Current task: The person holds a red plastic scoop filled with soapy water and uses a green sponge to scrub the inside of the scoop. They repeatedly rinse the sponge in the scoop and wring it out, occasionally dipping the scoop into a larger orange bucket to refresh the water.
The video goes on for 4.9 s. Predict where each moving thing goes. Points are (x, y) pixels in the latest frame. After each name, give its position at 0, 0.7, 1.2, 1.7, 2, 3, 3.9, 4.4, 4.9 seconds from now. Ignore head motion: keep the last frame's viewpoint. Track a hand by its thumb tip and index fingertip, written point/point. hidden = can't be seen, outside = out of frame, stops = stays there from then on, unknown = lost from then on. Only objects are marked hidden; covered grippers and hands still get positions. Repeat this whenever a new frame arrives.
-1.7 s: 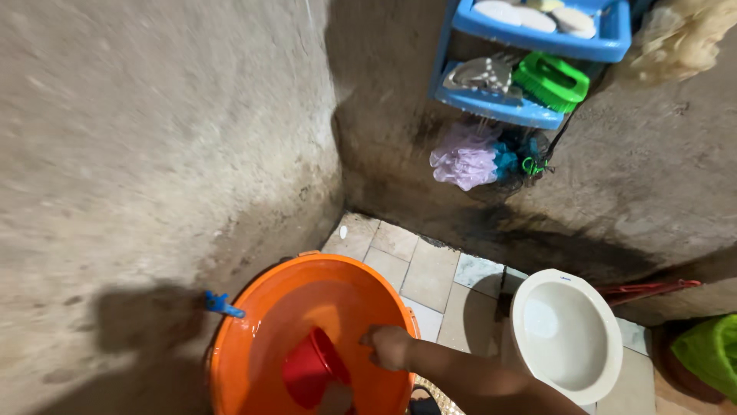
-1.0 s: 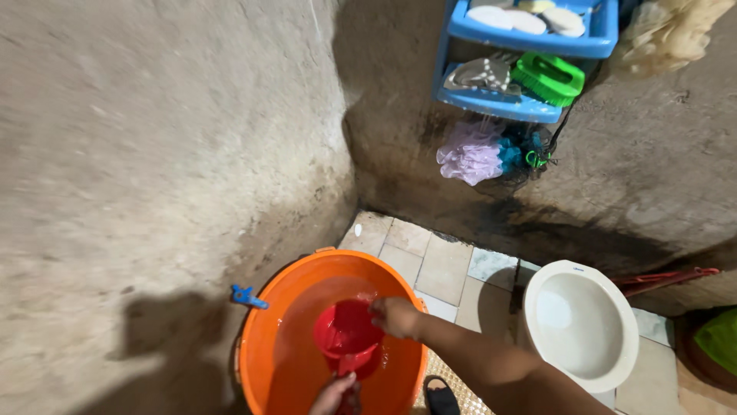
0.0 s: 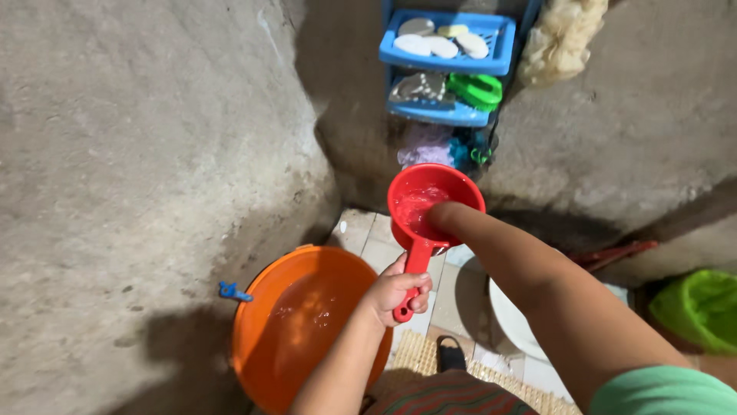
red plastic scoop: (433, 213) (450, 165) (448, 171) (449, 172) (452, 169) (419, 167) (433, 173) (417, 165) (418, 160)
green scrub brush: (474, 90) (474, 90) (479, 105) (425, 177) (429, 180) (413, 178) (410, 171) (398, 158) (405, 158)
whitish washcloth: (420, 89) (420, 89) (420, 89) (420, 89) (420, 89) (446, 89) (428, 167) (407, 177) (407, 162)
left hand: (424, 277)/(428, 251) (453, 226)/(449, 206) (450, 231)/(449, 209) (447, 234)/(445, 216) (447, 235)/(445, 218) (426, 228)/(424, 204) (435, 243)/(432, 219) (424, 237)/(420, 215) (427, 232)/(423, 209)
right hand: (440, 230)/(435, 229) (468, 120)/(464, 111) (494, 98)/(499, 86) (437, 181)/(440, 160) (440, 192)/(438, 161) (464, 89)/(464, 88) (417, 207)/(412, 209) (401, 180)/(392, 182) (415, 74)/(414, 56)

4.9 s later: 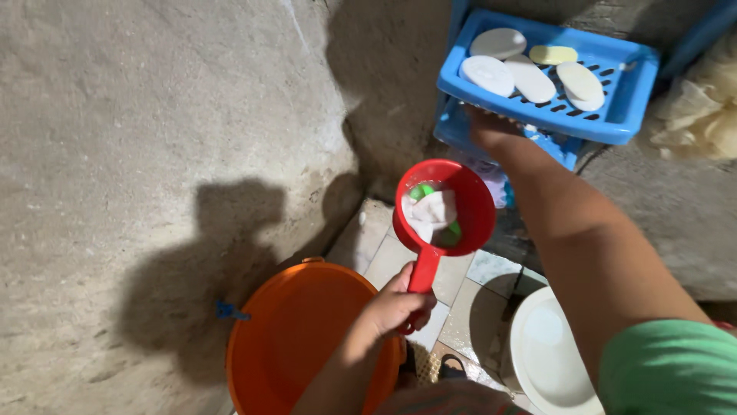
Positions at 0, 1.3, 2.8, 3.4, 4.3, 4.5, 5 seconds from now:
red plastic scoop: (442, 214) (473, 241) (478, 237) (476, 231) (481, 220) (488, 222) (483, 232)
green scrub brush: (428, 196) (470, 220) (476, 214) (468, 204) (472, 201) (474, 202) (478, 205)
whitish washcloth: (430, 213) (497, 229) (508, 228) (465, 213) (484, 239) (486, 245) (483, 247)
left hand: (431, 301)/(434, 269) (445, 316)/(450, 292) (452, 320)/(455, 292) (452, 315)/(454, 287) (453, 311)/(456, 285) (457, 314)/(460, 286) (450, 318)/(452, 294)
right hand: (465, 109)/(469, 86) (449, 260)/(441, 242) (452, 251)/(444, 239) (453, 237)/(446, 222) (485, 168)/(477, 197) (464, 198)/(455, 192) (446, 220)/(441, 220)

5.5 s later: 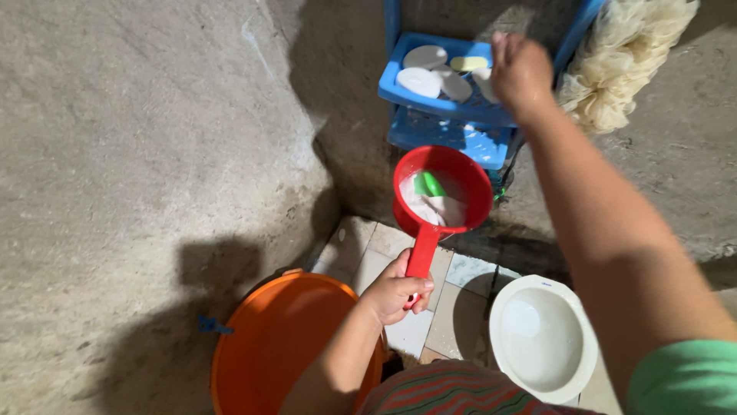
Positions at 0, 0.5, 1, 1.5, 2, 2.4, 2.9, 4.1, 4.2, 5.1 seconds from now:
red plastic scoop: (440, 197) (439, 192) (443, 197) (453, 196) (444, 211) (442, 220) (429, 214) (432, 204) (431, 205) (434, 188)
green scrub brush: (430, 184) (423, 179) (432, 187) (445, 185) (436, 196) (429, 201) (410, 202) (406, 199) (407, 199) (442, 112)
whitish washcloth: (435, 207) (428, 204) (436, 207) (448, 211) (439, 223) (421, 228) (414, 229) (411, 220) (417, 221) (424, 194)
left hand: (428, 283)/(428, 258) (430, 284)/(430, 257) (437, 283)/(436, 258) (451, 263)/(451, 255) (442, 238)/(447, 246) (433, 250)/(439, 253) (422, 243)/(432, 246) (424, 231)/(430, 235) (425, 234)/(431, 236) (429, 214)/(436, 218)
right hand: (499, 37)/(502, 57) (428, 188)/(435, 180) (471, 182)/(491, 163) (486, 199)/(480, 192) (483, 205)/(476, 190) (434, 222)/(449, 198) (411, 226)/(422, 195) (421, 213)/(418, 191) (419, 207)/(419, 194) (443, 118)/(451, 86)

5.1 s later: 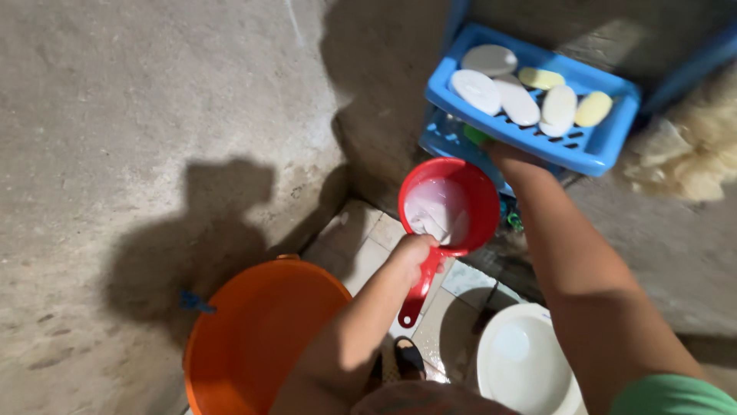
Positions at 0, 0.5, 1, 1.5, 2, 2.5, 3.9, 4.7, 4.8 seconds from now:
red plastic scoop: (447, 213) (453, 216) (451, 214) (445, 209) (442, 212) (443, 211) (444, 215) (456, 226) (460, 229)
green scrub brush: (477, 136) (462, 123) (465, 130) (480, 136) (538, 172) (506, 161) (476, 183) (460, 198) (480, 173)
left hand: (436, 240)/(442, 245) (440, 243)/(443, 247) (438, 240)/(443, 245) (435, 241)/(441, 245) (434, 239)/(440, 242) (434, 239)/(441, 245) (433, 241)/(441, 242) (443, 252)/(449, 260) (445, 252)/(451, 258)
right hand: (476, 143)/(494, 111) (464, 123)/(480, 96) (468, 125)/(485, 104) (482, 122)/(500, 105) (525, 169)/(549, 167) (495, 158)/(518, 136) (487, 204)/(491, 183) (466, 205)/(474, 191) (482, 177)/(493, 162)

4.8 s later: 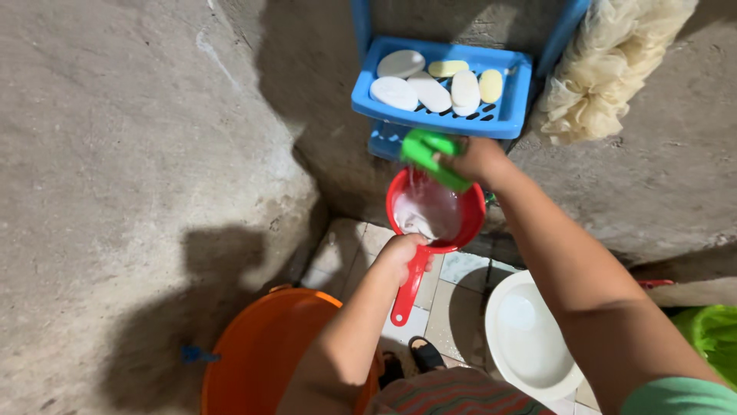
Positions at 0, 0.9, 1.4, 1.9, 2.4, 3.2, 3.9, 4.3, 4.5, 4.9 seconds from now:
red plastic scoop: (434, 213) (410, 211) (412, 208) (413, 207) (420, 216) (416, 219) (426, 218) (413, 225) (403, 218) (414, 220)
green scrub brush: (435, 158) (465, 157) (460, 147) (486, 152) (462, 157) (456, 161) (472, 169) (398, 153) (394, 154) (408, 213)
whitish washcloth: (418, 218) (405, 224) (406, 218) (411, 216) (413, 225) (409, 226) (423, 228) (415, 227) (400, 222) (399, 235)
left hand: (425, 238)/(433, 242) (406, 239)/(411, 243) (407, 237)/(411, 242) (408, 237)/(411, 242) (410, 244)/(414, 243) (410, 244)/(418, 245) (415, 245)/(420, 250) (406, 250)/(410, 255) (395, 243)/(399, 248) (408, 246)/(413, 249)
right hand: (437, 162)/(446, 145) (455, 141)/(467, 116) (463, 153)/(472, 137) (476, 163)/(495, 152) (461, 176)/(476, 166) (451, 147)/(464, 136) (475, 181)/(488, 171) (400, 163)/(411, 145) (400, 169)/(404, 149) (420, 222)/(426, 205)

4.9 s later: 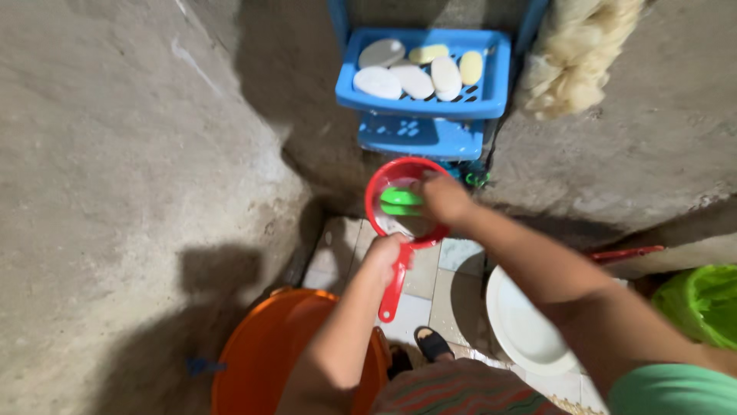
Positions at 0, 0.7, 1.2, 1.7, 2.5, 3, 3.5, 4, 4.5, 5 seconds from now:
red plastic scoop: (408, 209) (428, 206) (416, 202) (404, 208) (385, 221) (396, 220) (446, 201) (440, 211) (419, 224) (419, 225)
green scrub brush: (402, 202) (427, 191) (444, 134) (451, 142) (374, 161) (385, 191) (439, 209) (448, 225) (426, 240) (422, 246)
whitish washcloth: (395, 225) (413, 219) (408, 212) (396, 216) (387, 228) (390, 230) (437, 227) (461, 218) (439, 230) (434, 232)
left hand: (405, 234)/(410, 237) (422, 234)/(427, 240) (408, 229)/(414, 234) (397, 233)/(401, 239) (381, 246)/(385, 252) (397, 250)/(394, 249) (428, 259)/(423, 226) (443, 216)/(444, 198) (433, 215)/(431, 213) (430, 219)/(424, 215)
right hand: (414, 209)/(418, 192) (435, 196)/(438, 171) (451, 131)/(455, 119) (445, 134)/(459, 126) (392, 172)/(378, 159) (398, 209)/(401, 190) (473, 203)/(485, 197) (462, 220)/(459, 219) (449, 245)/(445, 226) (445, 244)/(446, 228)

